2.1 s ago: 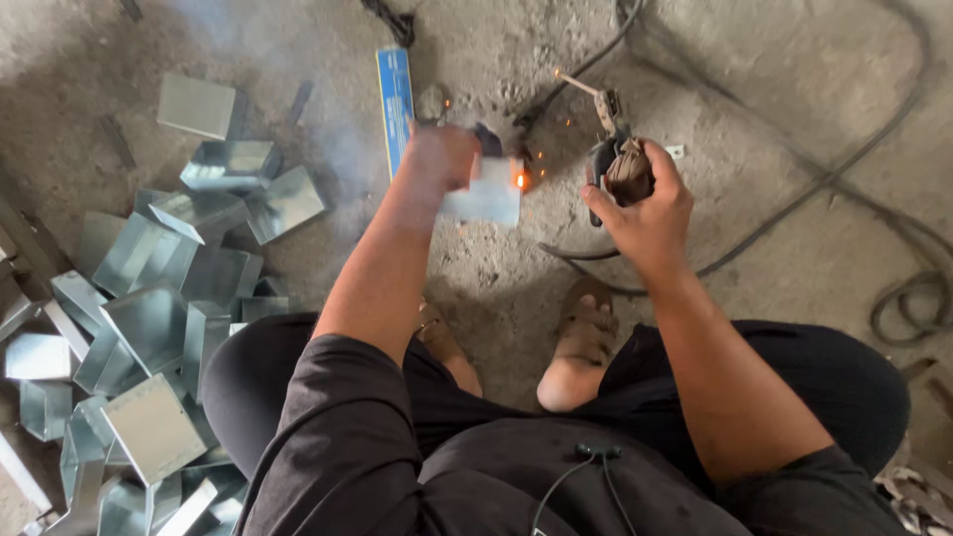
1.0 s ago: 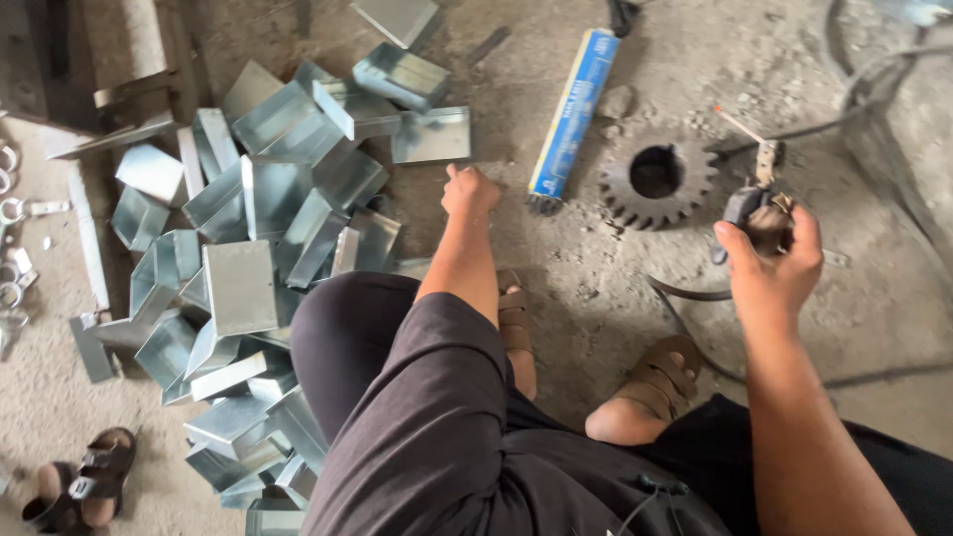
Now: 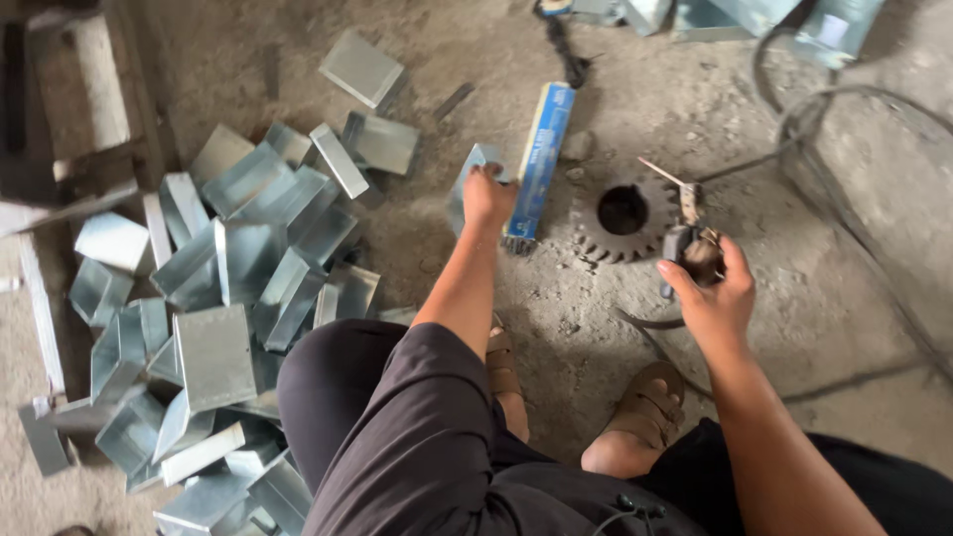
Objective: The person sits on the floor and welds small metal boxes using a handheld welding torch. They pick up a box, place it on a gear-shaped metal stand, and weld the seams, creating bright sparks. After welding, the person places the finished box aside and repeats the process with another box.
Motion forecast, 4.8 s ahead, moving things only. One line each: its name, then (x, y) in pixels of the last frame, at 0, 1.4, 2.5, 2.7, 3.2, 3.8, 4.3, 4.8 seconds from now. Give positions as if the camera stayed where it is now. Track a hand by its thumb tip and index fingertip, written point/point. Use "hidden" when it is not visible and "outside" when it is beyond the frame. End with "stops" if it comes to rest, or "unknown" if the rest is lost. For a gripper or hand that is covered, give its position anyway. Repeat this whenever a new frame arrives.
welding electrode holder: (694, 250) (694, 252) (696, 249) (697, 252) (713, 244) (706, 248) stops
galvanized metal box: (475, 185) (613, 171) (617, 174) (617, 173) (616, 173) (624, 171) stops
left hand: (516, 186)/(500, 170) (569, 168)/(584, 148) (572, 165)/(589, 148) (570, 158)/(588, 145) (571, 166)/(589, 144) (577, 164)/(601, 145) (577, 161)/(603, 144) (580, 155)/(600, 148)
right hand: (664, 261)/(705, 236) (655, 276)/(715, 236) (657, 270)/(714, 232) (659, 271)/(713, 235) (673, 259)/(738, 227) (667, 267)/(727, 230) stops

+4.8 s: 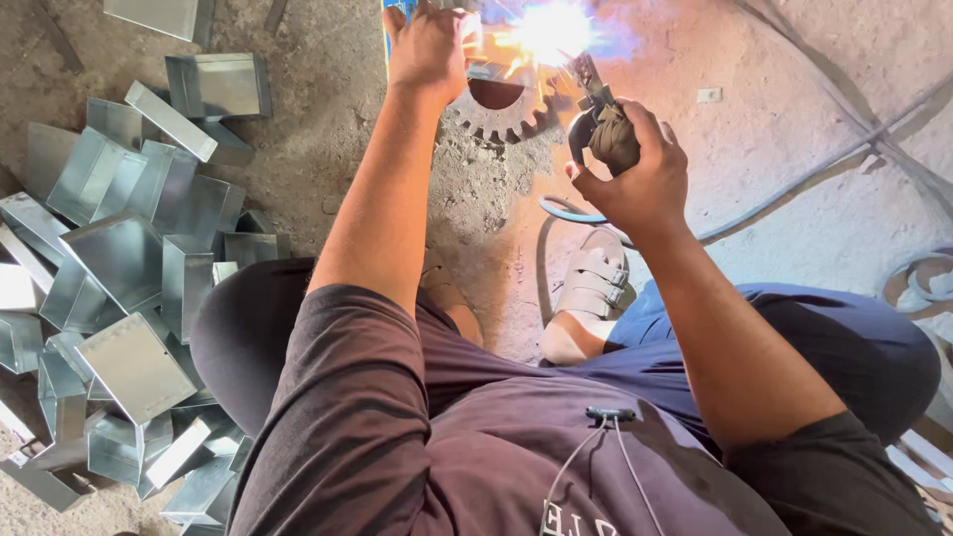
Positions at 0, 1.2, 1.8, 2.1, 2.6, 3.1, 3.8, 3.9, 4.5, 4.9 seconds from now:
welding electrode holder: (606, 130) (642, 115) (640, 128) (633, 125) (614, 138) (605, 140) (606, 139) (605, 138) (618, 125) (606, 134)
galvanized metal box: (499, 49) (485, 47) (497, 88) (498, 67) (486, 62) (490, 60) stops
left hand: (449, 51)/(470, 34) (491, 107)/(490, 98) (446, 62)/(446, 58) (460, 73)/(463, 36) (447, 86)/(450, 45) (454, 82)/(455, 42) (452, 79)/(453, 40) (447, 68)/(446, 34) (452, 76)/(452, 46) (452, 72)/(453, 34)
right hand: (571, 167)/(619, 105) (600, 143)/(658, 91) (601, 154)/(656, 99) (595, 153)/(646, 98) (583, 174)/(627, 112) (575, 177)/(616, 109) (574, 177)/(618, 109) (577, 176)/(616, 112) (585, 158)/(632, 94) (575, 171)/(619, 104)

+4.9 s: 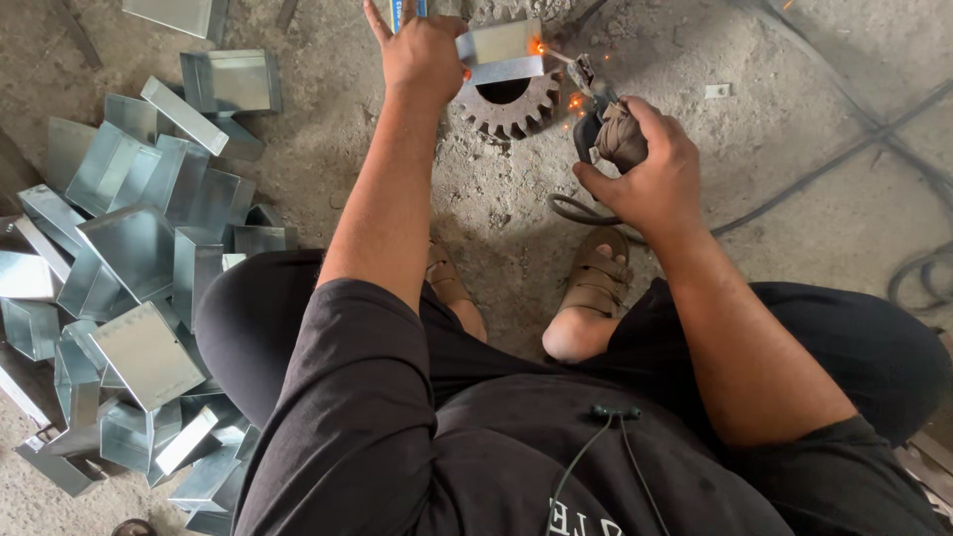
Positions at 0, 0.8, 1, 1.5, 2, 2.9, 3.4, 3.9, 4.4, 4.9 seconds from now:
welding electrode holder: (612, 130) (643, 112) (639, 115) (641, 118) (639, 118) (624, 127) (627, 123) (621, 129) (619, 132) (643, 119)
galvanized metal box: (500, 52) (498, 55) (492, 89) (473, 101) (515, 54) (511, 49) (506, 57) (509, 53) (507, 58) (507, 34)
left hand: (459, 68)/(461, 30) (455, 63)/(467, 39) (463, 48)/(481, 48) (446, 113)/(403, 97) (479, 60)/(495, 29) (455, 37)/(455, 31) (470, 69)/(467, 40) (473, 71)/(471, 6) (470, 72)/outside (488, 51)/outside
right hand: (580, 167)/(625, 100) (601, 140)/(664, 85) (597, 146)/(657, 86) (602, 146)/(654, 91) (601, 149)/(656, 91) (594, 164)/(632, 100) (590, 156)/(643, 91) (586, 167)/(631, 99) (588, 168)/(626, 107) (603, 150)/(657, 91)

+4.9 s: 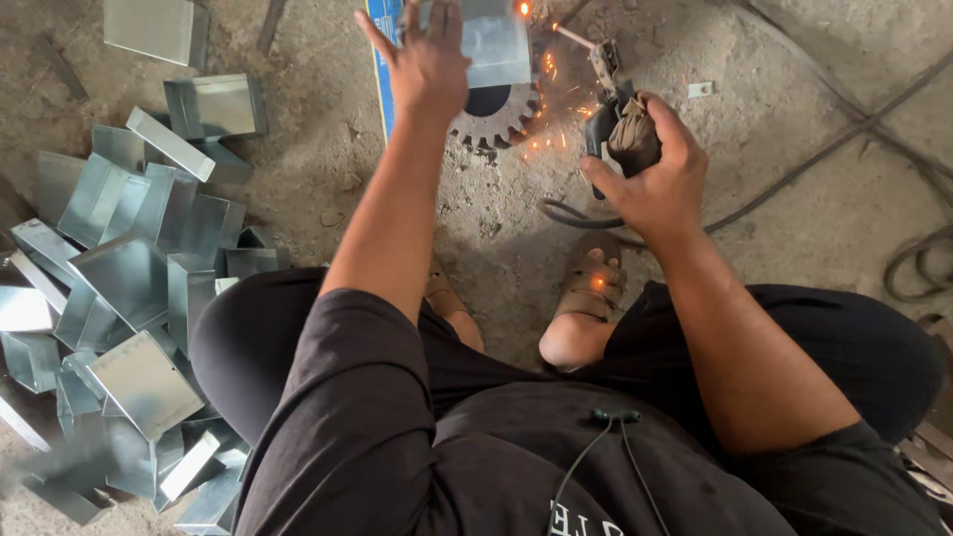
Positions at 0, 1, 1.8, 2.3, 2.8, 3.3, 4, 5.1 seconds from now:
welding electrode holder: (625, 128) (626, 134) (616, 138) (610, 141) (607, 139) (608, 138) (624, 129) (653, 111)
galvanized metal box: (488, 45) (510, 114) (498, 111) (500, 81) stops
left hand: (470, 63)/(453, 7) (474, 92)/(478, 105) (458, 126)/(469, 87) (468, 103)/(471, 60) (467, 90)/(469, 60) (443, 55)/(450, 38) (473, 111)/(472, 18) (464, 99)/(473, 36)
right hand: (587, 161)/(638, 99) (589, 165)/(634, 109) (581, 167)/(633, 108) (578, 178)/(621, 109) (575, 177)/(620, 109) (577, 173)/(622, 110) (586, 163)/(639, 100) (612, 136)/(666, 90)

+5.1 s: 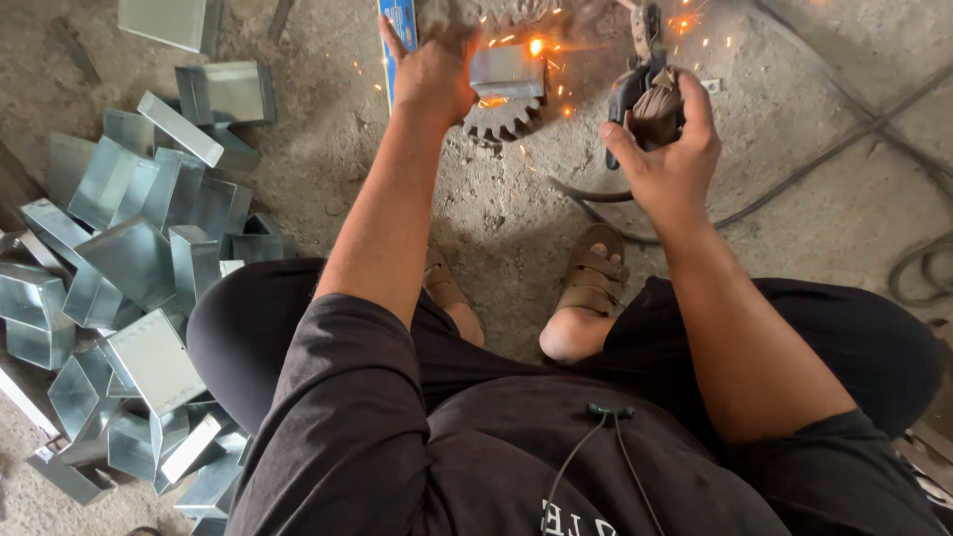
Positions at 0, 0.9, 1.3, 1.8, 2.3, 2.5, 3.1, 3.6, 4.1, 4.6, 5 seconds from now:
welding electrode holder: (649, 103) (658, 97) (619, 93) (534, 128) (561, 129) (576, 107) (686, 33) (634, 102) (629, 95) (621, 87) (618, 81)
galvanized metal box: (195, 270) (195, 270) (195, 270) (195, 270) (245, 263) (297, 170) (437, 84) (458, 106) (512, 74) (524, 58) (522, 46)
left hand: (468, 91)/(478, 29) outside (372, 186)/(362, 175) (267, 239)/(239, 243) (276, 220)/(267, 217) (302, 177)/(280, 152) (438, 74)/(441, 40) (516, 103)/(539, 58) (470, 85)/(482, 49) (478, 68)/(496, 32) (478, 57)/(497, 21)
right hand: (609, 126)/(663, 82) (617, 117)/(669, 77) (586, 123)/(623, 81) (519, 162)/(542, 103) (533, 169)/(566, 98) (546, 144)/(594, 67) (656, 50)/(681, 13) (601, 134)/(642, 100) (598, 125)/(644, 67) (586, 117)/(633, 48) (587, 117)/(632, 43)

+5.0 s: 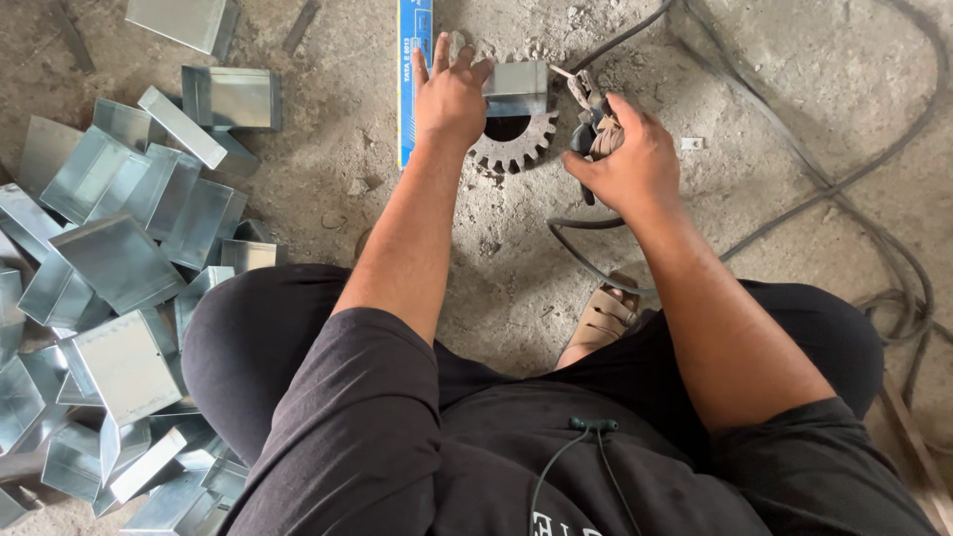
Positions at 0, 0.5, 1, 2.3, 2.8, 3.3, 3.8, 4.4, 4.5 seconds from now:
welding electrode holder: (597, 130) (599, 128) (603, 129) (617, 132) (613, 133) (607, 144) (610, 152) stops
galvanized metal box: (512, 88) (517, 85) (521, 84) (506, 122) (512, 96) (521, 103) stops
left hand: (470, 92)/(490, 62) (473, 96)/(479, 69) (483, 91)/(488, 69) (496, 112)/(474, 65) (466, 81)/(480, 58) (488, 116)/(487, 78) (488, 112)/(486, 71) (483, 86)/(482, 76) (490, 104)/(485, 73)
right hand: (568, 158)/(611, 97) (569, 152)/(613, 94) (575, 154)/(613, 104) (584, 150)/(628, 101) (581, 154)/(623, 106) (580, 168)/(614, 124) (582, 178)/(622, 126) stops

